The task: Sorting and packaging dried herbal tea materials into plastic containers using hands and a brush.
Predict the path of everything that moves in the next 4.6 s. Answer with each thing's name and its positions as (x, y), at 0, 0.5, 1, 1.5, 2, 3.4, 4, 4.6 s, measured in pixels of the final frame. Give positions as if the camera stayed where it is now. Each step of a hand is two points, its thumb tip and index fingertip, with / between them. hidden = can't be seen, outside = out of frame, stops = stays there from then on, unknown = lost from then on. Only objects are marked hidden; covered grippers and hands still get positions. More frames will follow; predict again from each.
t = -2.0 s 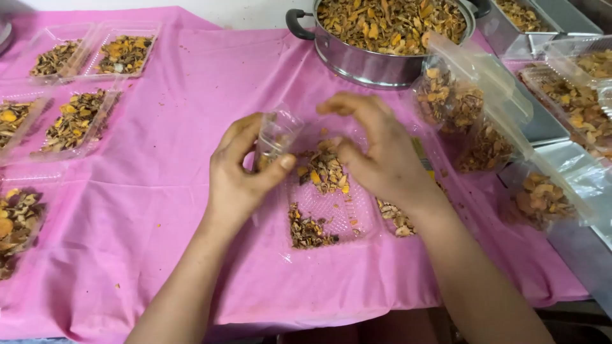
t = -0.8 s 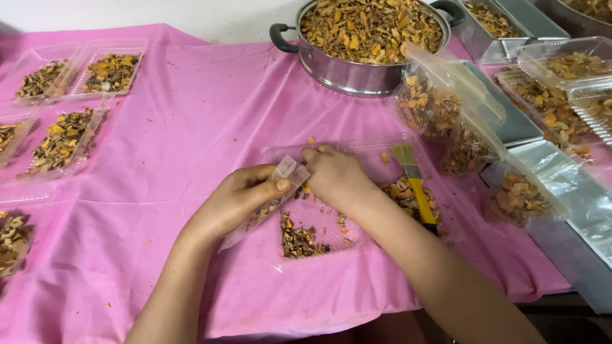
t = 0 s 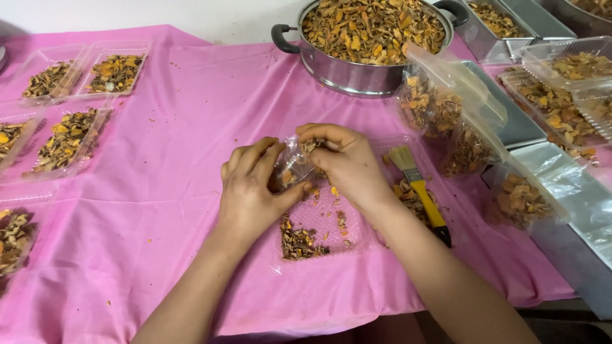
small clear zip bag: (291, 167) (296, 165) (294, 167) (301, 174) (304, 180) (256, 181) (262, 190) (264, 191)
left hand: (308, 188)/(282, 146) (310, 187)/(284, 144) (307, 188)/(283, 142) (308, 197)/(296, 151) (312, 199)/(300, 156) (262, 155)/(267, 135) (281, 168)/(286, 147) (286, 172)/(285, 148)
right hand: (309, 162)/(296, 136) (316, 161)/(302, 119) (318, 157)/(299, 122) (318, 136)/(310, 121) (303, 165)/(292, 145) (305, 191)/(299, 174) (313, 181)/(311, 165) (351, 220)/(311, 170)

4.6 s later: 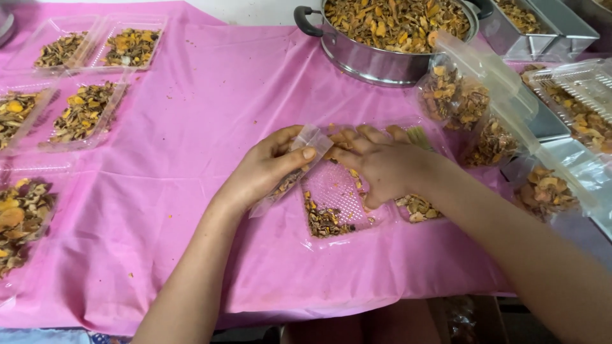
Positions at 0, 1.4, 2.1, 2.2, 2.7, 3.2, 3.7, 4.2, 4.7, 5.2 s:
small clear zip bag: (292, 170) (290, 170) (291, 172) (290, 171) (291, 172) (285, 145) (320, 150) (319, 151) (315, 147) (322, 150)
pinch of dried herb slices: hidden hidden hidden hidden (336, 169) (337, 151) (338, 128) (335, 130) (333, 140) hidden
left hand: (318, 150)/(312, 129) (312, 150)/(311, 130) (310, 150)/(311, 130) (311, 150)/(311, 129) (313, 152)/(312, 130) (305, 157)/(283, 106) (335, 173)/(314, 119) (335, 171)/(313, 124) (337, 166)/(313, 123) (340, 170)/(316, 122)
right hand: (373, 204)/(333, 153) (352, 167)/(332, 157) (347, 167)/(339, 163) (348, 170)/(339, 163) (344, 182)/(333, 167) (348, 167)/(339, 167) (335, 125)/(342, 105) (340, 137)/(335, 117) (349, 135)/(339, 109) (350, 130)/(333, 114)

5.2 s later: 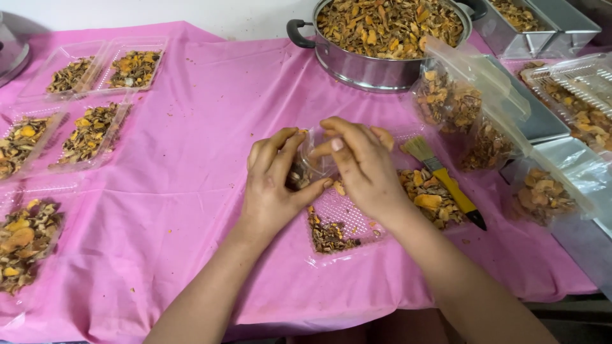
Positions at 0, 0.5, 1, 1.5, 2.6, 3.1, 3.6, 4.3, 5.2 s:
small clear zip bag: (311, 162) (323, 168) (292, 153) (282, 172) (275, 172) (275, 169) (277, 169) (265, 170) (263, 170)
left hand: (329, 181)/(303, 136) (335, 188)/(325, 136) (314, 162)/(302, 115) (308, 147)/(309, 128) (290, 144)/(298, 143) (289, 137)/(298, 136) (288, 141)/(296, 141) (280, 142)/(288, 144) (278, 141)/(288, 144)
right hand: (335, 143)/(319, 127) (390, 102)/(368, 95) (339, 185)/(336, 160) (314, 185)/(310, 174) (313, 162)/(314, 165) (358, 163)/(344, 154) (356, 182)/(343, 162) (337, 171)/(331, 171) (348, 181)/(346, 182)

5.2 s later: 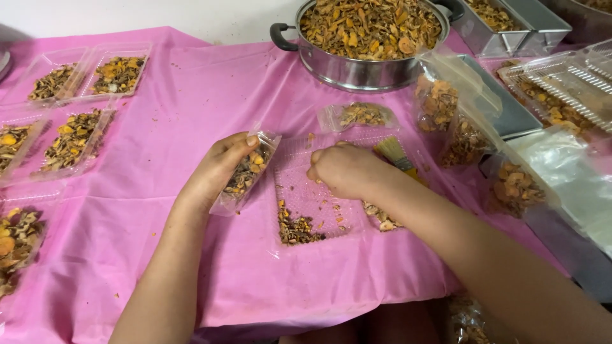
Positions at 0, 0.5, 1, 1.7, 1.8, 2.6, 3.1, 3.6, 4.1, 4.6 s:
small clear zip bag: (247, 172) (250, 171) (276, 151) (259, 160) (264, 169) (263, 172) stops
left hand: (260, 144)/(271, 146) (265, 140)/(270, 130) (300, 166)/(277, 116) (274, 137)/(262, 113) (281, 138)/(279, 126) (276, 142)/(281, 135) (277, 142)/(283, 135) (277, 144)/(283, 136) stops
right hand: (334, 181)/(332, 182) (315, 179)/(318, 184) (298, 135)/(281, 121) (314, 158)/(297, 147) (308, 204)/(304, 188) (295, 176)/(297, 181) (284, 205)/(289, 206) (287, 204)/(291, 205) (294, 207)/(300, 204) (336, 170)/(344, 171)

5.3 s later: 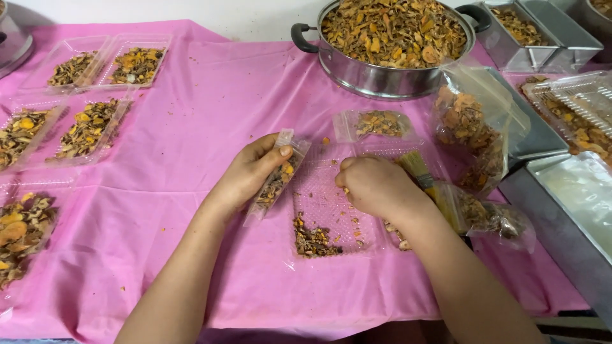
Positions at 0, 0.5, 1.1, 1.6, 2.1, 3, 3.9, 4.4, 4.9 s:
small clear zip bag: (276, 179) (276, 175) (312, 168) (293, 166) (294, 169) (307, 165) (302, 159) (304, 157) (293, 146)
pinch of dried herb slices: (344, 189) (339, 179) (329, 158) hidden hidden hidden hidden hidden hidden
left hand: (292, 150)/(299, 140) (295, 151)/(299, 138) (329, 199)/(305, 124) (308, 166)/(281, 115) (313, 171)/(287, 119) (325, 187)/(298, 120) (319, 180)/(289, 116) (319, 184)/(291, 118) (318, 173)/(276, 104)
right hand: (354, 195)/(350, 191) (350, 192)/(353, 190) (336, 157)/(327, 133) (353, 194)/(354, 178) (349, 185)/(355, 182) (350, 183)/(354, 180) (352, 180)/(355, 177) (342, 169)/(355, 168) (305, 122)/(301, 121)

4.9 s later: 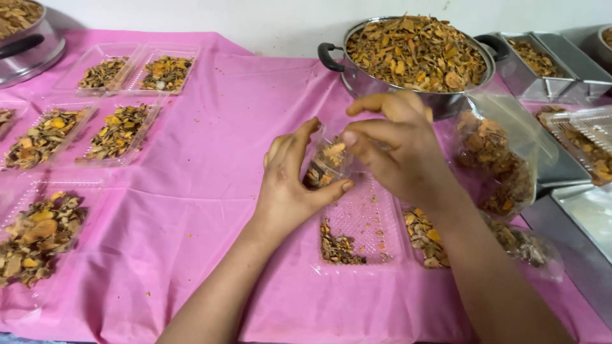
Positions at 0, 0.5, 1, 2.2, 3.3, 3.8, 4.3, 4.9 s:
small clear zip bag: (327, 161) (299, 171) (304, 178) (386, 90) (412, 87) (404, 94) (420, 84) (418, 90)
left hand: (350, 189)/(314, 120) (307, 147)/(310, 138) (300, 149)/(323, 126) (392, 45)/(384, 78) (426, 53)/(425, 30) (415, 44)/(418, 32) (406, 32)/(407, 48) (417, 41)/(412, 28)
right hand: (345, 139)/(340, 138) (301, 127)/(282, 128) (321, 154)/(310, 140) (444, 99)/(384, 103) (446, 45)/(449, 39) (434, 55)/(420, 37) (452, 36)/(435, 27) (456, 39)/(430, 38)

